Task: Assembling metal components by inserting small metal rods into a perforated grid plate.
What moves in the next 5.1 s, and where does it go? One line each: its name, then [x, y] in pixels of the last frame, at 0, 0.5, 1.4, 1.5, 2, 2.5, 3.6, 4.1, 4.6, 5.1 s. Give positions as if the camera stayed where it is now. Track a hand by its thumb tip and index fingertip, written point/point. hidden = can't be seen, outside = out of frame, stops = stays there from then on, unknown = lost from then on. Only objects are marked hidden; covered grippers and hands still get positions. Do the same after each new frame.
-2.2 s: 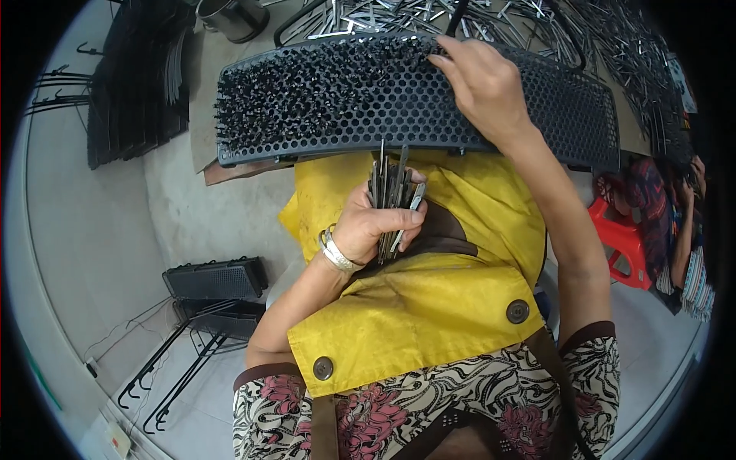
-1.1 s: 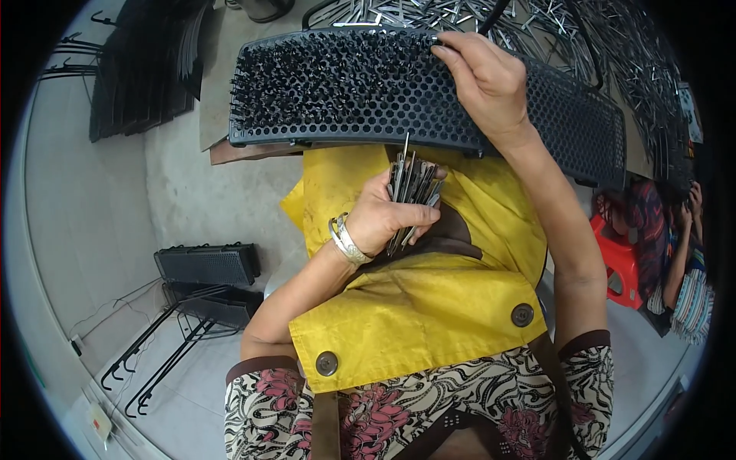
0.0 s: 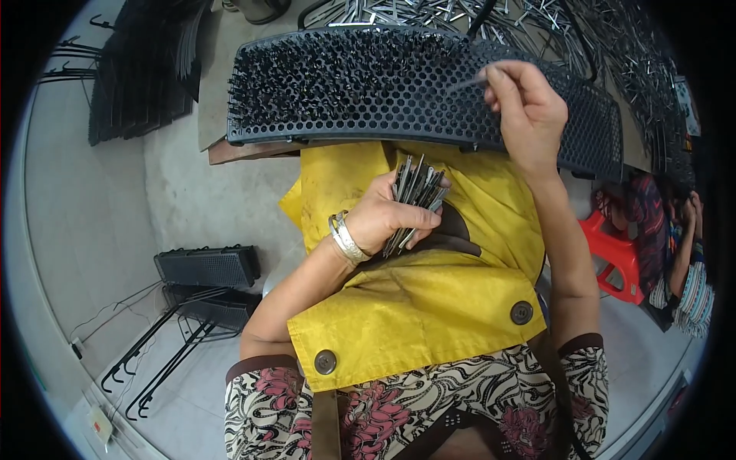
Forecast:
large bundle of metal rods: [413, 201] [404, 190] [401, 180] [402, 183] [403, 189] [401, 193] [378, 184] [403, 200] [407, 224] [413, 215]
flat metal rod: [467, 83] [437, 57] hidden hidden hidden hidden hidden hidden hidden hidden
small bunch of metal rods: hidden hidden [440, 167] [439, 170] [442, 182] [469, 154] [431, 171] [441, 205] [664, 116] [495, 79]
left hand: [438, 227]/[445, 189] [433, 204]/[432, 165] [437, 190]/[426, 161] [435, 190]/[425, 165] [439, 205]/[440, 181] [434, 209]/[431, 175] [401, 192]/[397, 172] [423, 210]/[419, 195] [422, 233]/[424, 213] [434, 230]/[432, 216]
right hand: [490, 74]/[483, 72] [445, 53]/[445, 49] [446, 155]/[445, 145] [449, 154]/[448, 144] [450, 169]/[447, 158] [488, 134]/[480, 128] [432, 149]/[430, 142] [442, 173]/[442, 170] [683, 113]/[682, 103] [509, 73]/[509, 60]

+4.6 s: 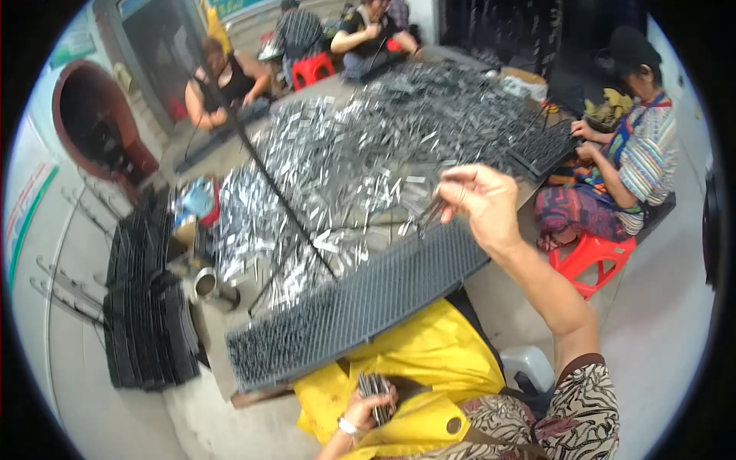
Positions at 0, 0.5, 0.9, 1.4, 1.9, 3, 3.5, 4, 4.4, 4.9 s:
large bundle of metal rods: [375, 396] [370, 388] [352, 383] [356, 384] [355, 384] [349, 381] [353, 384] [343, 384] stops
small bunch of metal rods: [435, 208] [355, 288] [337, 286] [330, 288] [329, 293] hidden hidden hidden hidden hidden
small bunch of metal rods: hidden hidden hidden hidden hidden hidden [362, 369] [348, 310] [326, 295] [314, 304]
left hand: [386, 395]/[384, 383] [387, 389]/[383, 382] [368, 379]/[365, 376] [371, 380]/[368, 373] [369, 380]/[367, 372] [368, 377]/[360, 367] [372, 381]/[367, 371] [362, 379]/[354, 368] stops
right hand: [443, 184]/[441, 175] [358, 279]/[353, 272] [340, 285]/[334, 279] [334, 287]/[327, 281] [335, 290]/[328, 287] [351, 367]/[350, 362] [359, 360]/[355, 355] [354, 297]/[350, 291] [326, 287]/[320, 283] [321, 303]/[314, 301]

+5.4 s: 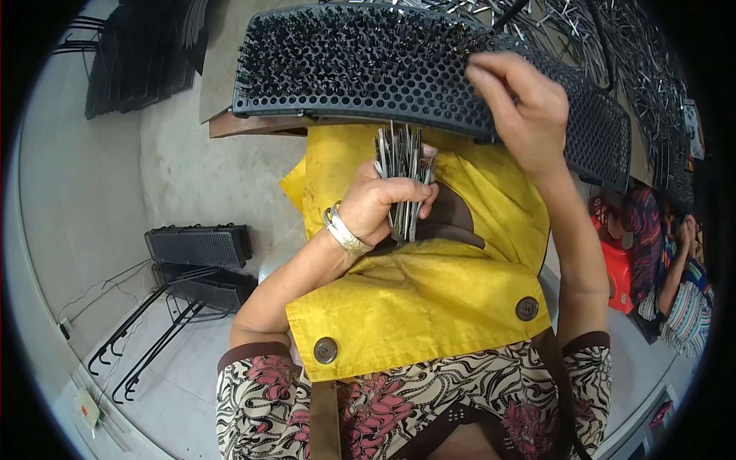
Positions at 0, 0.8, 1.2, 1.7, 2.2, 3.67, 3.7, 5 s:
large bundle of metal rods: [404, 178] [391, 185] [405, 197] [432, 211] [429, 208] [423, 195] [422, 195] [415, 183]
small bunch of metal rods: hidden [433, 192] [503, 118] [501, 69] [484, 49] hidden hidden hidden
left hand: [430, 189]/[432, 157] [415, 199]/[415, 189] [431, 209]/[428, 195] [454, 229]/[452, 218] [456, 223]/[452, 212] [455, 207]/[450, 197] [454, 206]/[450, 196] [453, 188]/[450, 182]
right hand: [474, 78]/[470, 68] [437, 166]/[435, 172] [508, 101]/[507, 100] [519, 65]/[517, 59] [481, 51]/[484, 45] [473, 61]/[475, 50] [470, 78]/[472, 63] [456, 165]/[457, 149]

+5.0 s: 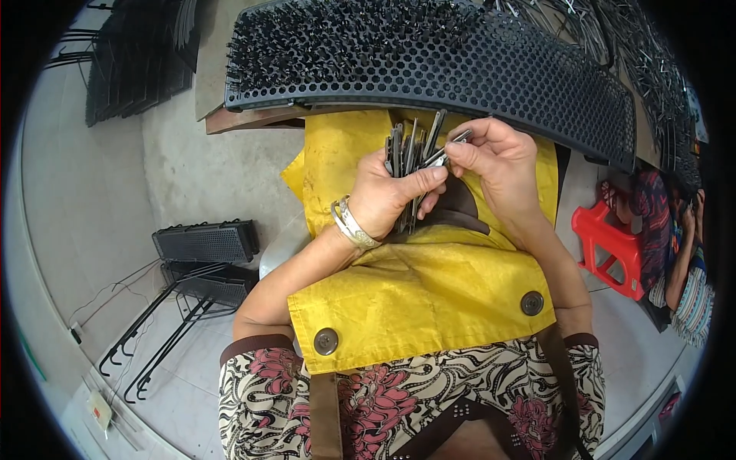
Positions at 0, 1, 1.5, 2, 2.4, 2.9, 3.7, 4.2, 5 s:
large bundle of metal rods: [408, 169] [397, 162] [384, 155] [391, 160] [388, 162] [397, 166] [397, 170] [383, 160] [383, 160]
small bunch of metal rods: [447, 149] [475, 116] [415, 145] [427, 164] [463, 110] [442, 23] hidden hidden hidden
flat metal rod: hidden hidden hidden [409, 118] [406, 123] [419, 126] [421, 121] [418, 45] hidden
left hand: [446, 172]/[445, 167] [426, 145]/[428, 143] [413, 143]/[418, 141] [430, 158]/[429, 150] [421, 159]/[419, 152] [431, 163]/[430, 157] [433, 168]/[432, 156] [419, 153]/[416, 139] [417, 150]/[416, 139]
right hand: [450, 149]/[450, 132] [489, 114]/[492, 107] [446, 183]/[439, 170] [439, 138]/[434, 132] [478, 96]/[479, 83] [450, 24]/[454, 13] [440, 89]/[437, 74] [432, 47]/[427, 36] [449, 39]/[454, 23]

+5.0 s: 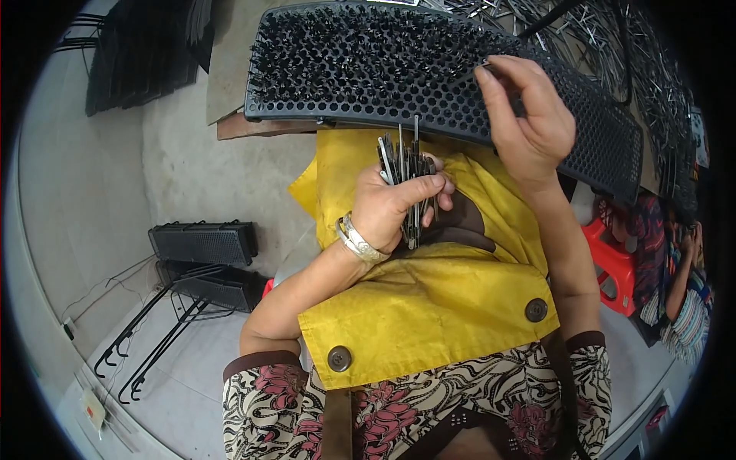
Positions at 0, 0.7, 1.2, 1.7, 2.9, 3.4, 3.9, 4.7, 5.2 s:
flat metal rod: [416, 136] [468, 101] [442, 81] hidden hidden hidden hidden hidden hidden
flat metal rod: [401, 145] [417, 152] [414, 149] [420, 157] hidden hidden hidden hidden hidden
flat metal rod: hidden hidden hidden hidden [433, 189] [434, 157] [439, 167] [447, 186] [436, 82]
left hand: [440, 178]/[438, 166] [450, 190]/[450, 180] [447, 184]/[447, 173] [450, 191]/[449, 180] [439, 173]/[439, 160] [426, 161]/[422, 134] [433, 169]/[425, 145] [442, 181]/[432, 156] [434, 172]/[421, 153]
right hand: [485, 75]/[494, 60] [484, 90]/[481, 73] [456, 92]/[449, 73] [443, 131]/[439, 112] [452, 146]/[457, 132] [445, 181]/[451, 157] [439, 184]/[445, 170] [465, 158]/[463, 146] [457, 76]/[460, 65]

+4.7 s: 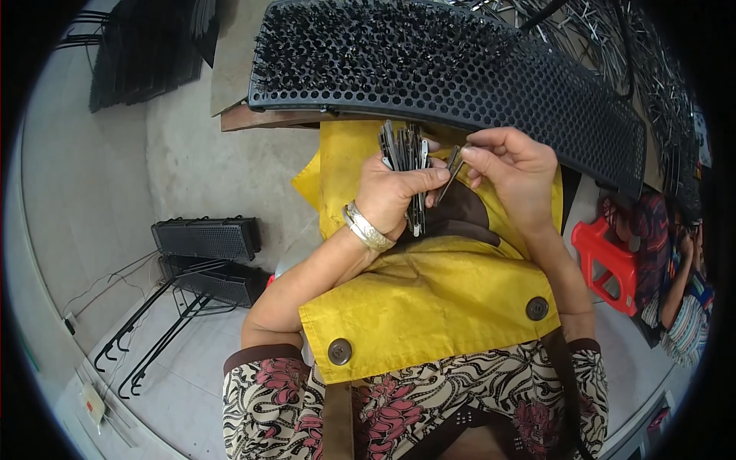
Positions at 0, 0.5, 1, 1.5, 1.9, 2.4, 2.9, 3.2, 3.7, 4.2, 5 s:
flat metal rod: [451, 178] [439, 73] hidden hidden hidden hidden hidden hidden hidden hidden hidden
flat metal rod: [447, 168] [439, 165] [436, 165] [422, 74] [405, 87] hidden hidden hidden hidden hidden hidden
flat metal rod: hidden hidden hidden hidden hidden [439, 149] [434, 86] [424, 94] hidden hidden hidden
flat metal rod: hidden hidden hidden hidden hidden hidden hidden hidden [464, 125] [466, 79] [433, 87]
left hand: [446, 173]/[436, 148] [438, 164]/[425, 146] [438, 158]/[422, 136] [441, 157]/[429, 143] [445, 161]/[436, 152] [449, 163]/[444, 148] [446, 159]/[441, 155] [451, 165]/[443, 157] stops
right hand: [469, 150]/[468, 138] [460, 67]/[464, 55] [442, 125]/[443, 111] [436, 63]/[440, 54] [423, 101]/[415, 88] [448, 133]/[446, 122] [450, 76]/[455, 69] [436, 101]/[432, 87] [485, 92]/[489, 79] [487, 62]/[497, 54] [446, 88]/[445, 80]

